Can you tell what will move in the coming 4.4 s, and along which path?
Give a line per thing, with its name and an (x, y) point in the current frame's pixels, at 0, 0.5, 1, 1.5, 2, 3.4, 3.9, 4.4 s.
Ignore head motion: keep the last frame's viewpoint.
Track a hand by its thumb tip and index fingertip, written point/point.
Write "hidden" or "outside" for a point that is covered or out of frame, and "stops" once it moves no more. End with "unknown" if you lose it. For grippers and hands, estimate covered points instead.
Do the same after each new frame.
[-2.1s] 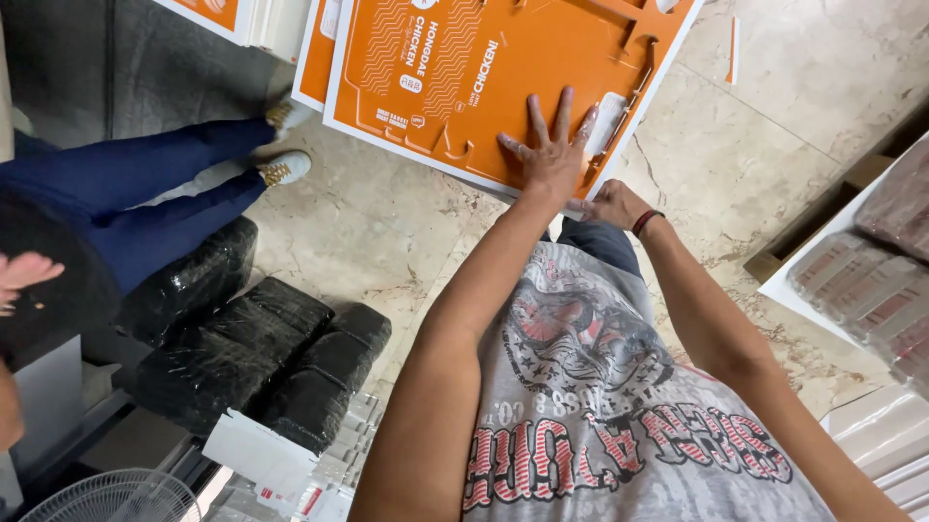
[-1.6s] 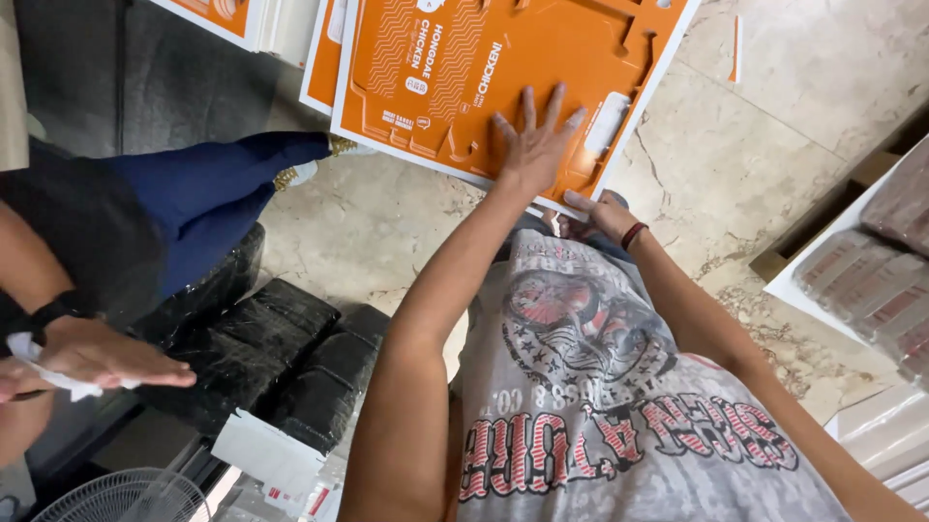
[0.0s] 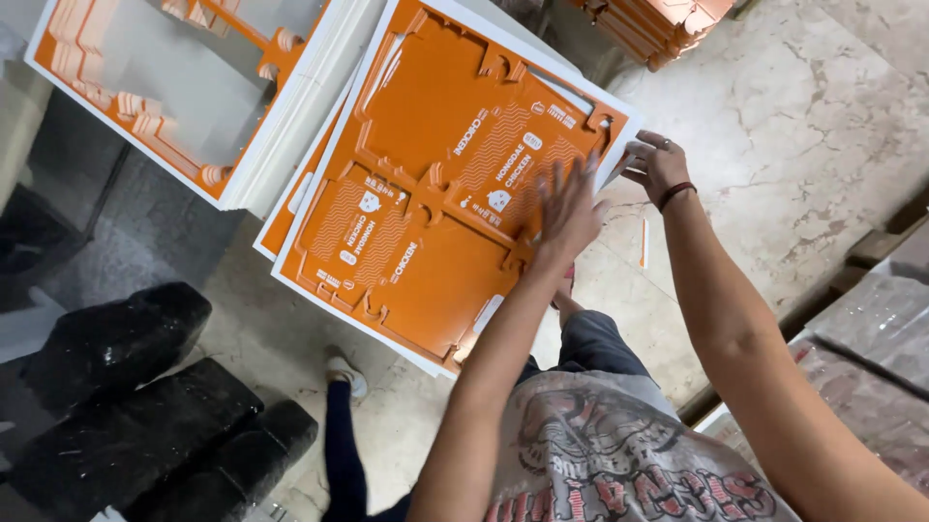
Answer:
orange die-cut cardboard frame with white border: (443, 188) (452, 188) (445, 201) (437, 202) (457, 190) (444, 181) (451, 189) (412, 133)
left hand: (606, 205)/(592, 156) (617, 162)/(599, 134) (610, 232)/(591, 182) (390, 316)/(350, 313) (399, 317)/(361, 296) (331, 358)/(326, 319) (346, 340)/(328, 317) (284, 347)/(235, 318)
right hand: (630, 146)/(639, 133) (646, 127)/(651, 113) (654, 79)/(625, 97) (554, 113)/(544, 61) (546, 72)/(515, 59) (549, 25)/outside (553, 26)/outside outside

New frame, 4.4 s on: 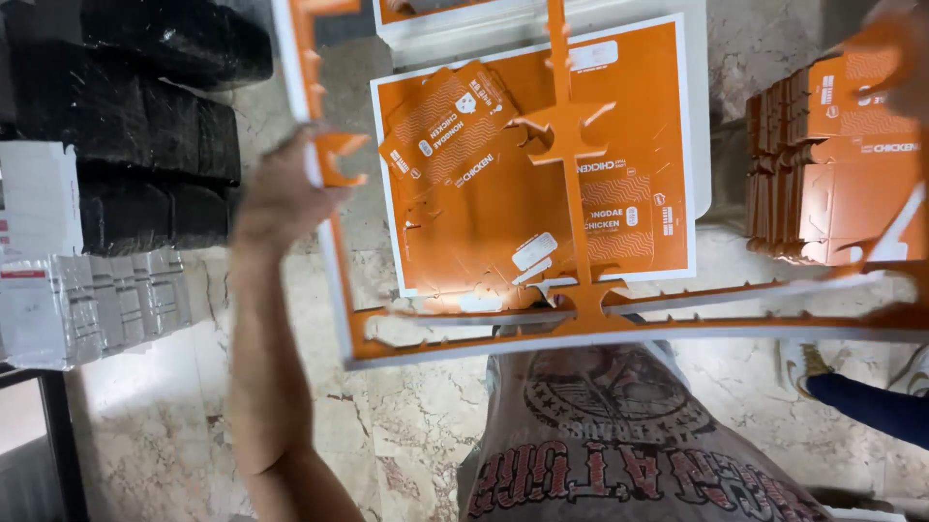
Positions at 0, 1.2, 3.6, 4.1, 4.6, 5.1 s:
orange die-cut cardboard frame with white border: (573, 133) (572, 162) outside outside stops
bunch of orange box blanks: (479, 181) (479, 181) (479, 181) (477, 191) (480, 221) (478, 224)
left hand: (358, 187)/(344, 136) (424, 196)/(423, 159) outside (451, 127)/(417, 76) (454, 166)/(441, 108) (415, 171)/(410, 162)
right hand: (874, 89)/(840, 55) (731, 162)/(737, 130) (766, 46)/outside (580, 197)/(601, 152) (579, 273)/(596, 291) (537, 312)/(540, 310)

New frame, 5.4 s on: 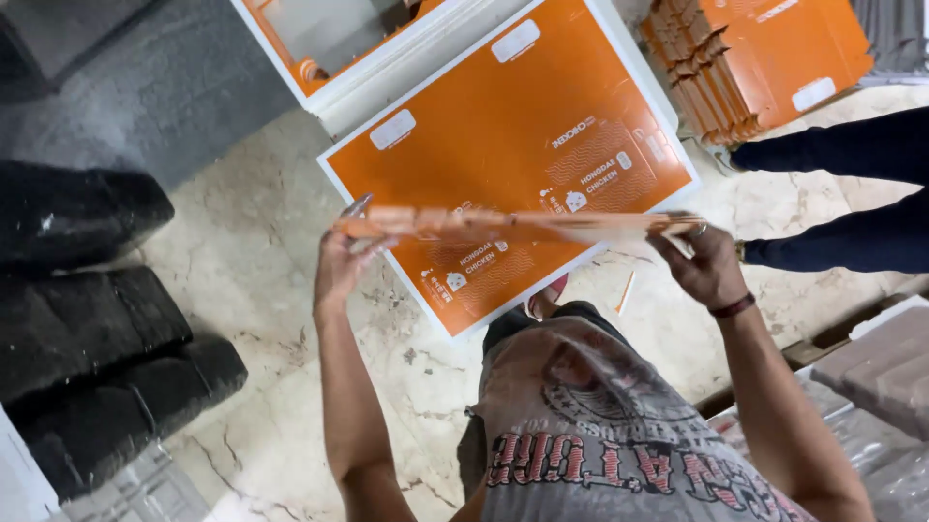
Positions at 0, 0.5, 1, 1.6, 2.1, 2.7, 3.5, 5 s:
bunch of orange box blanks: (515, 225) (509, 226) (514, 211) (760, 101) outside (804, 4) (784, 6) (784, 6)
left hand: (386, 238)/(379, 232) (411, 241)/(343, 207) (408, 243)/(386, 231) (671, 31)/(658, 7) outside (561, 152)/(535, 132) (432, 291)/(402, 302) (449, 303)/(410, 306)
right hand: (653, 237)/(652, 232) (614, 220)/(656, 169) (627, 199)/(628, 194) (836, 153)/(830, 148) outside (812, 97)/(803, 112) (721, 140)/(722, 144) (663, 172)/(679, 159)

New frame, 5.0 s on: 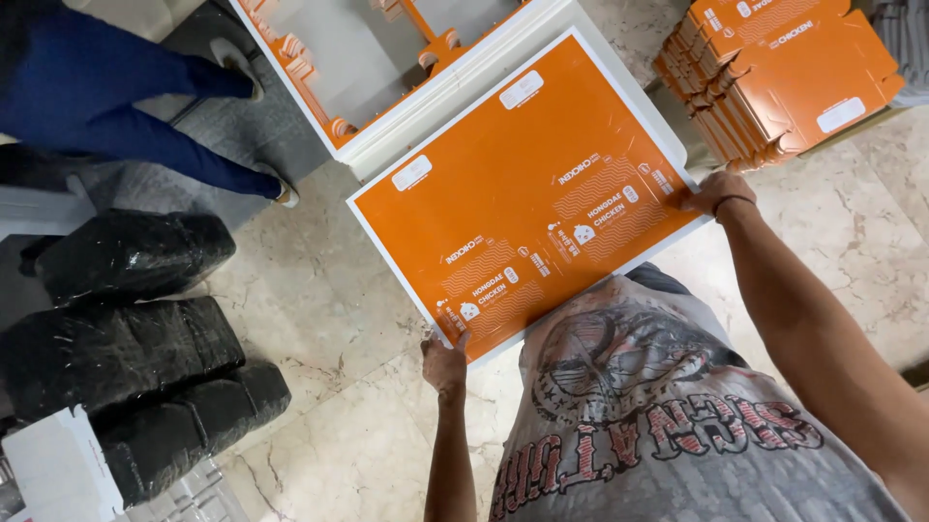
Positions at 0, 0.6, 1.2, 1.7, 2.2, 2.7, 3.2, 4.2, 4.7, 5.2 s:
orange printed cardboard sheets with white border: (520, 196) (529, 199) (529, 204) (529, 200) (527, 196) (532, 199) (533, 190) (542, 196) (549, 209) (530, 230)
left hand: (471, 331)/(436, 334) (474, 326)/(443, 334) (475, 323)/(447, 334) (464, 327)/(435, 332) (464, 342)/(440, 334) (503, 375)/(521, 381) (496, 331)/(485, 321) (454, 347)/(467, 331) (467, 372)/(454, 358) (481, 361)/(440, 360)
right hand: (678, 204)/(696, 191) (686, 206)/(707, 203) (691, 195)/(704, 184) (681, 188)/(688, 181) (684, 197)/(694, 188) (696, 171)/(698, 166) (724, 161)/(727, 157) unknown

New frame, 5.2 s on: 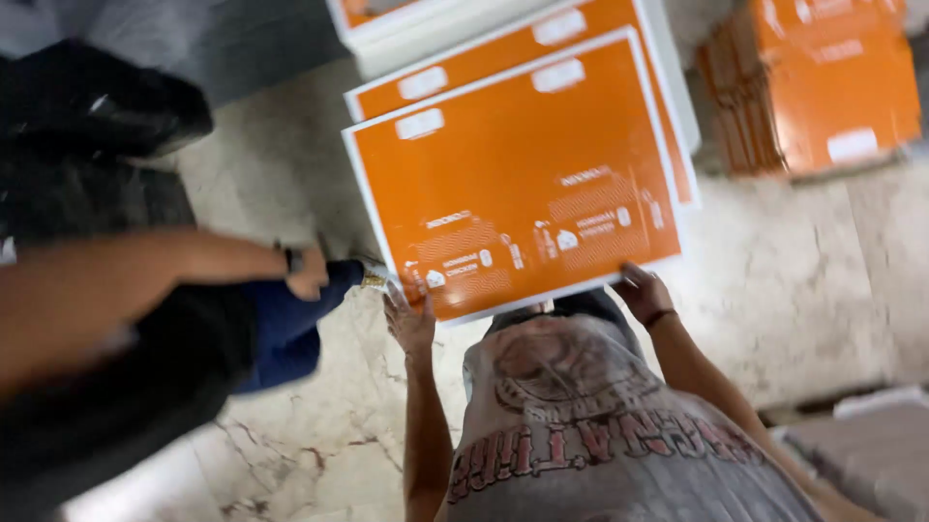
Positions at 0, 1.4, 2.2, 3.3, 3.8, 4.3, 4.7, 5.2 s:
orange printed cardboard sheets with white border: (515, 177) (525, 171) (541, 156) (527, 164) (531, 153) (529, 154) (521, 154) (513, 191)
left hand: (434, 291)/(394, 281) (601, 247)/(603, 188) (635, 192)/(636, 126) (637, 148)/(605, 98) (634, 145)/(605, 92) (605, 158)/(604, 108) (507, 248)/(500, 221) (500, 274)/(487, 235)
right hand: (625, 257)/(625, 265) (671, 258)/(659, 272) (650, 212)/(667, 226) (664, 143)/(648, 176) (666, 113)/(655, 163) (640, 176)/(658, 173) (666, 225)/(680, 229) (599, 274)/(590, 286)

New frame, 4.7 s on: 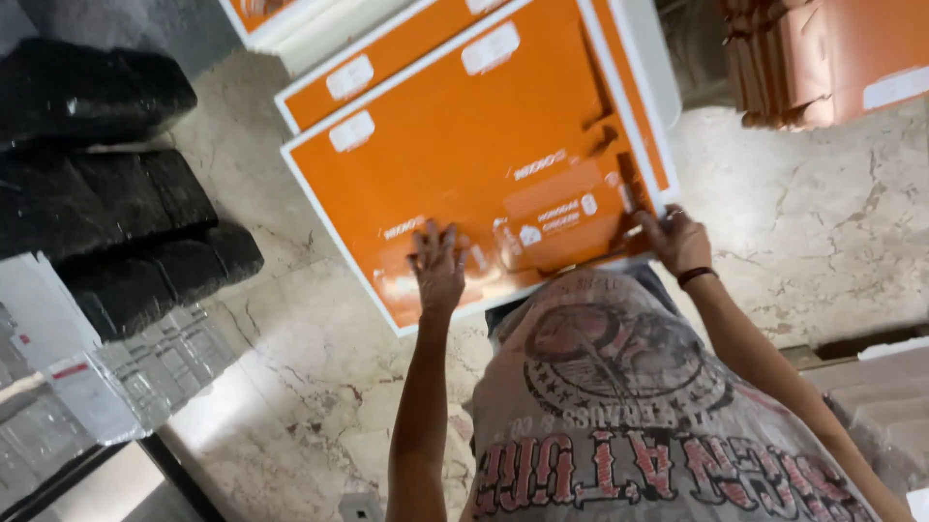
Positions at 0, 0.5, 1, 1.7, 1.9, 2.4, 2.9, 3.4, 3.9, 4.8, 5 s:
orange printed cardboard sheets with white border: (472, 152) (468, 194) (475, 182) (478, 186) (475, 194) (467, 201) (469, 197) (469, 196) (474, 185) (480, 218) (468, 223)
left hand: (465, 257)/(454, 230) (460, 283)/(441, 247) (542, 233)/(524, 156) (479, 275)/(480, 222) (472, 288)/(475, 239) (472, 280)/(472, 235) (484, 282)/(482, 226) (472, 276)/(483, 230) (499, 257)/(481, 187) (435, 285)/(424, 223) (438, 294)/(415, 230)
right hand: (638, 221)/(659, 219) (568, 273)/(559, 285) (546, 253)/(541, 250) (491, 298)/(492, 297) (476, 297)/(487, 300) (474, 295)/(490, 303) (478, 285)/(482, 298) (483, 291)/(486, 303) (489, 271)/(488, 270) (489, 300)/(487, 302) (416, 324)/(423, 318)

